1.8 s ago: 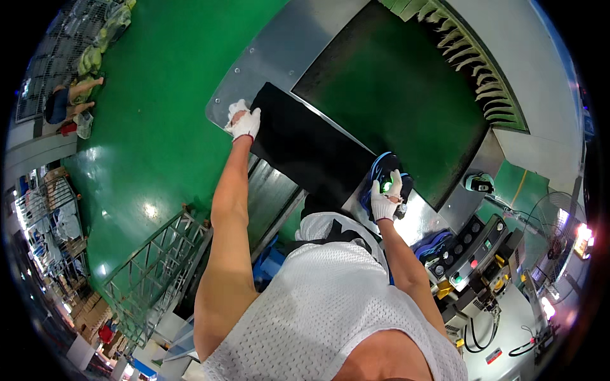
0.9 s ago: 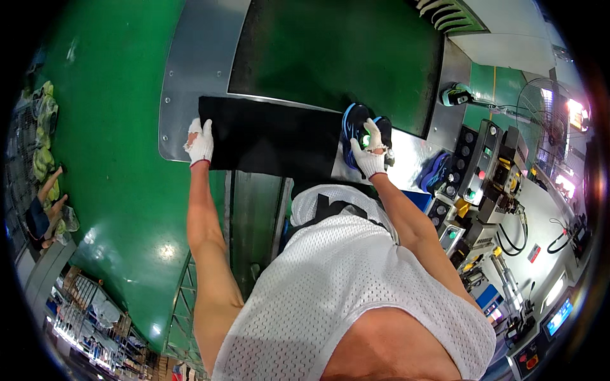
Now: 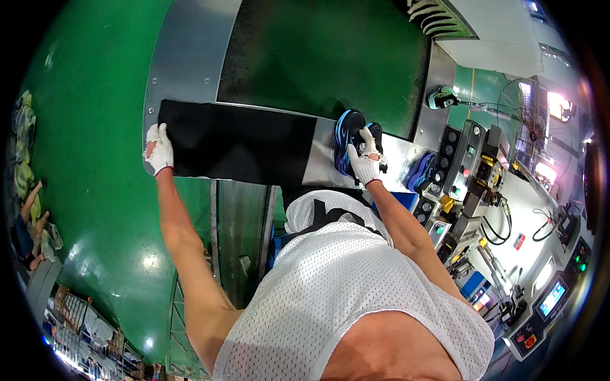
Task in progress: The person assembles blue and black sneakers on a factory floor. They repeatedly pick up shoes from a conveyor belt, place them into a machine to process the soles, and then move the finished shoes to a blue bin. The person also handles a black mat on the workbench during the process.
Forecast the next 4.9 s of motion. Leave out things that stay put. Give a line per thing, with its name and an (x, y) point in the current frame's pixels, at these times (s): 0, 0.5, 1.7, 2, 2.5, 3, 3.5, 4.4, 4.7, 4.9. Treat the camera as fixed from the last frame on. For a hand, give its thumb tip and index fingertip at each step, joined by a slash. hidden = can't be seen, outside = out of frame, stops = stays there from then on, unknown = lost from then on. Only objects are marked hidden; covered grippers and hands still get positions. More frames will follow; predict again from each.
black and blue sneaker: (347, 139) (345, 137) (318, 130) (328, 128) (319, 123) (324, 127) (329, 128) (384, 133) (429, 119) (424, 108)
black and blue sneaker: (376, 145) (373, 146) (353, 147) (353, 147) (353, 147) (353, 147) (353, 147) (390, 151) (431, 139) (426, 132)
left hand: (162, 124)/(157, 125) (149, 127)/(144, 129) (311, 163)/(302, 161) (348, 149)/(327, 134) (336, 146)/(318, 125) (342, 150)/(321, 131) (348, 150)/(325, 130) (390, 151)/(383, 128) (431, 132)/(435, 113) (427, 119)/(428, 103)
right hand: (351, 146)/(364, 130) (347, 146)/(359, 131) (402, 185)/(408, 172) (418, 189)/(430, 185) (411, 165)/(419, 166) (409, 166)/(418, 167) (414, 166)/(423, 168) (390, 162)/(391, 159) (429, 141)/(429, 146) (425, 139)/(420, 140)

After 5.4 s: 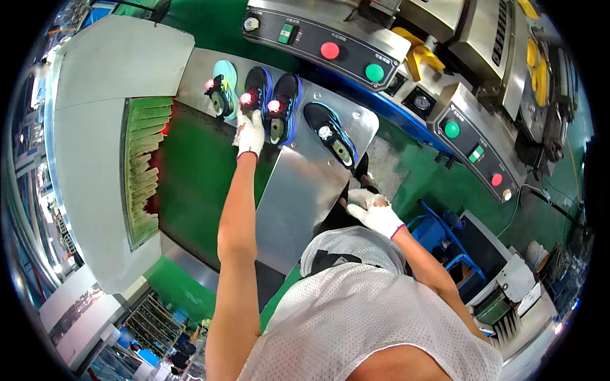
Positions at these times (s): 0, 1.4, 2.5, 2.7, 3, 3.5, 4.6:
black and blue sneaker: (283, 109) (281, 103) (290, 99) stops
left hand: (258, 112)/(239, 106) (285, 100)/(271, 89) (296, 100)/(293, 90) (296, 100)/(293, 89) (295, 106)/(293, 90) stops
right hand: (350, 209)/(352, 194) (366, 206)/(360, 199) (299, 176)/(306, 164) (300, 175)/(307, 162) (302, 176)/(308, 164) (303, 176)/(311, 163) (310, 175)/(316, 161)

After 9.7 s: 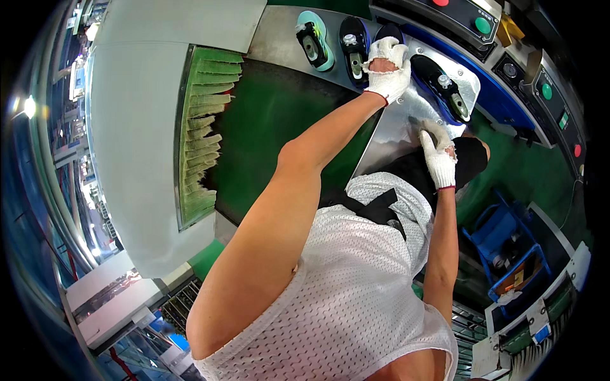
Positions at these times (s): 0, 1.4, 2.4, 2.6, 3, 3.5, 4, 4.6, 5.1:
black mat: hidden hidden hidden (348, 240) (348, 240) (320, 275) (325, 274) (341, 241) (406, 143)
black and blue sneaker: (355, 50) (281, 29) (280, 32) (276, 41) (277, 50) (278, 64) stops
black and blue sneaker: (389, 46) (306, 32) (305, 38) stops
black and blue sneaker: (439, 88) (329, 43) (331, 52) stops
mint green sneaker: (314, 41) (260, 35) (257, 41) (257, 41) (257, 41) (257, 41) (257, 41) hidden hidden
left hand: (408, 63)/(406, 50) (309, 50)/(299, 33) (297, 51)/(288, 27) (296, 44)/(280, 28) (306, 46)/(287, 32) (362, 246)/(348, 253) (355, 249)/(353, 249) (379, 204)/(378, 204) (456, 96)/(453, 97)
right hand: (424, 133)/(427, 123) (310, 71)/(340, 54) (419, 62)/(422, 47) (418, 65)/(418, 50) (422, 60)/(417, 47) (429, 47)/(422, 35) (345, 242)/(348, 225) (357, 197)/(359, 184) (435, 76)/(437, 65)

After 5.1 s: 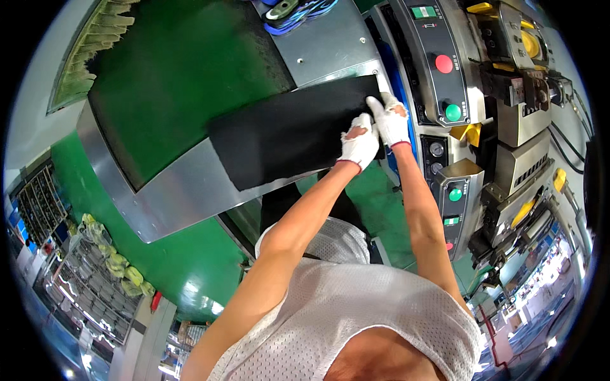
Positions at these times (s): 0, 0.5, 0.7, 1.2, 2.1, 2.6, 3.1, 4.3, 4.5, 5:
black mat: (295, 130) (312, 118) (311, 123) (314, 128) stops
left hand: (372, 127)/(368, 126) (350, 124)/(348, 118) (284, 133)/(287, 118) (292, 153)/(290, 131) (278, 175)/(278, 151) (236, 188)/(222, 180) (237, 185)/(223, 174) (220, 188)/(213, 182) (209, 198)/(202, 194) (212, 197)/(208, 191)
right hand: (370, 100)/(380, 94) (382, 86)/(396, 74) (349, 113)/(360, 92) (342, 114)/(345, 93) (335, 117)/(339, 96) (340, 115)/(341, 95) (340, 110)/(344, 90) (351, 215)/(354, 214) (344, 207)/(345, 206) (342, 198)/(344, 193)

